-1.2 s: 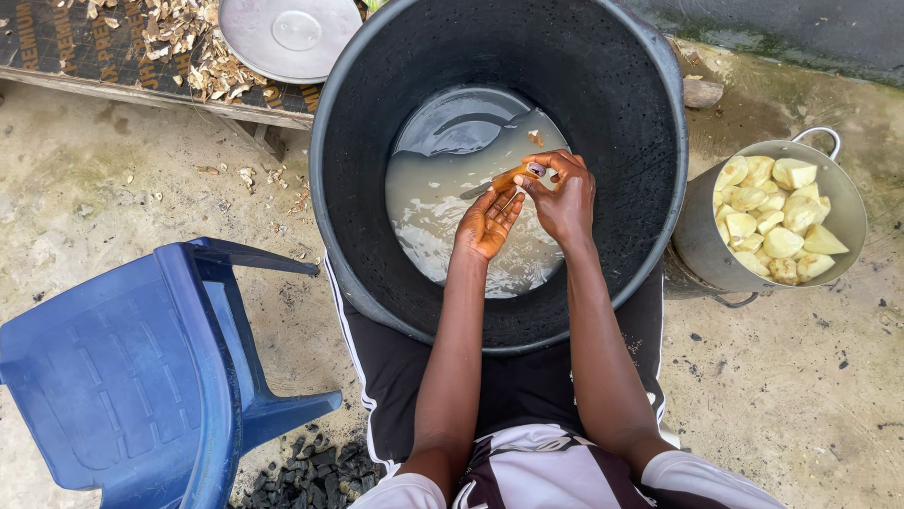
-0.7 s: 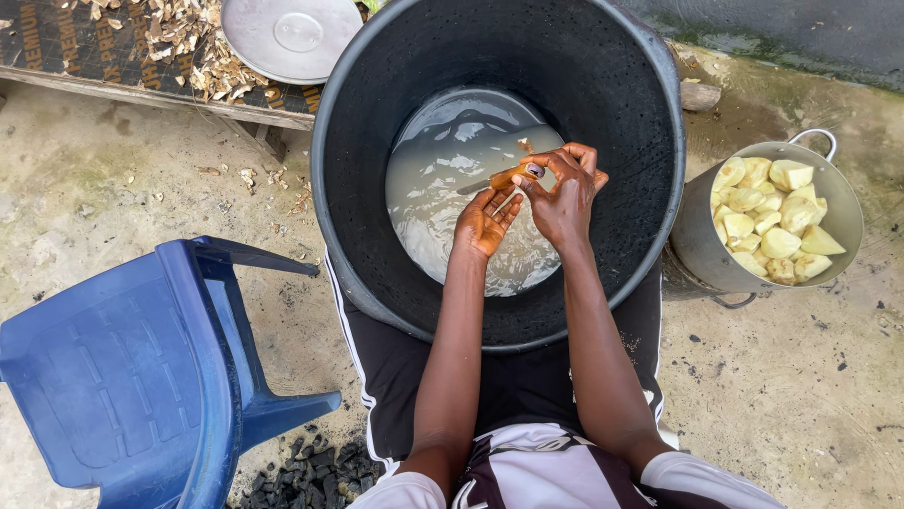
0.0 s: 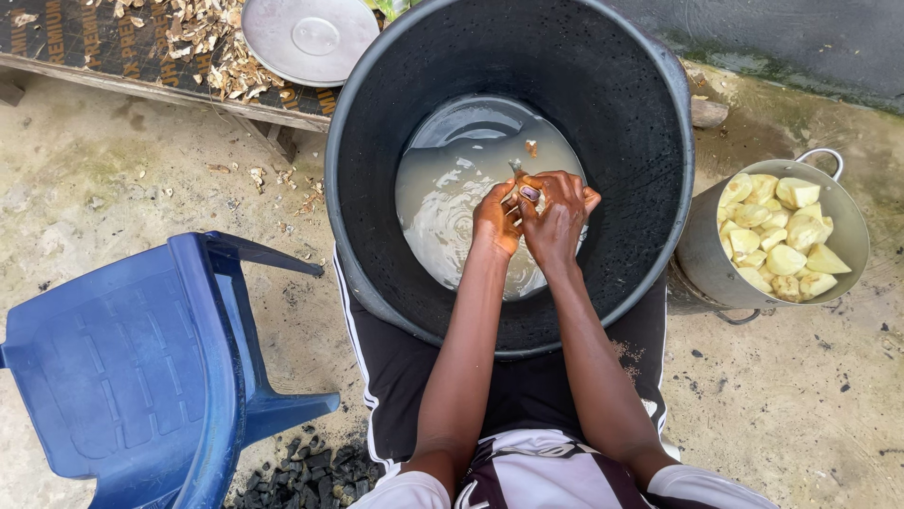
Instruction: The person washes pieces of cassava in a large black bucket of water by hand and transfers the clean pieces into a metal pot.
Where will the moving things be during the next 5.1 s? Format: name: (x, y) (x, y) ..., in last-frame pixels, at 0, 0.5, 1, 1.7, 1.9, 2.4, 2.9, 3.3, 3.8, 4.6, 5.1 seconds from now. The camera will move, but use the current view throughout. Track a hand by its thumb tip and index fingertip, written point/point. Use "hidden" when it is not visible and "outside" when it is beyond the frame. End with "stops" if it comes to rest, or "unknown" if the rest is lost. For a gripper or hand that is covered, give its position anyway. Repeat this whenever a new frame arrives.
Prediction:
knife with orange-brown handle: (534, 184) (552, 106) (345, 58) (334, 15) outside outside outside outside outside outside hidden
large black bucket: (508, 173) (508, 173) (508, 173) (508, 173) (508, 173) (508, 173) (508, 173) (513, 168) (513, 174) (545, 129) (552, 77)
left hand: (508, 183)/(513, 182) (516, 171)/(513, 148) (281, 102)/(271, 95) (274, 54)/(281, 68) (310, 92)/(314, 83) (469, 191)/(465, 182) (505, 243)/(508, 237) (516, 254)/(520, 250) (537, 282)/(532, 289) (556, 262)/(526, 261) (531, 210)/(510, 218)
right hand: (518, 199)/(529, 188) (552, 184)/(547, 180) (579, 187)/(575, 186) (565, 195)/(565, 192) (571, 198)/(570, 194) (532, 207)/(532, 199) (511, 285)/(507, 278) (493, 341)/(499, 320) (505, 364)/(495, 329) (520, 286)/(507, 272) (511, 247)/(503, 233)

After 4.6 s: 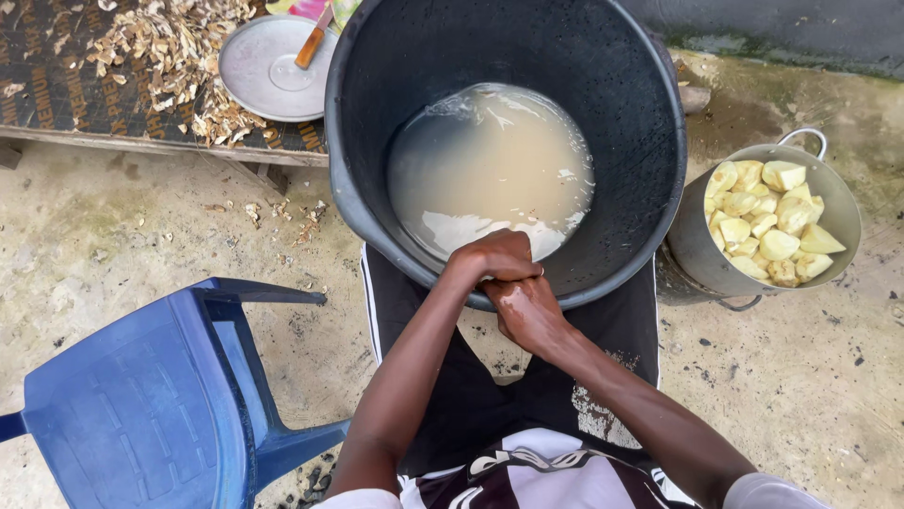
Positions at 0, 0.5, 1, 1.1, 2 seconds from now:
large black bucket: (504, 144) (507, 91) (481, 29) (478, 21) outside
left hand: (539, 270)/(510, 272) (509, 221)/(488, 231) (475, 143)/(476, 151) (471, 116)/(463, 123) outside/(408, 13)
right hand: (504, 297)/(491, 285) (492, 260)/(482, 247) (466, 170)/(448, 165) (459, 149)/(444, 145) (394, 48)/(399, 42)

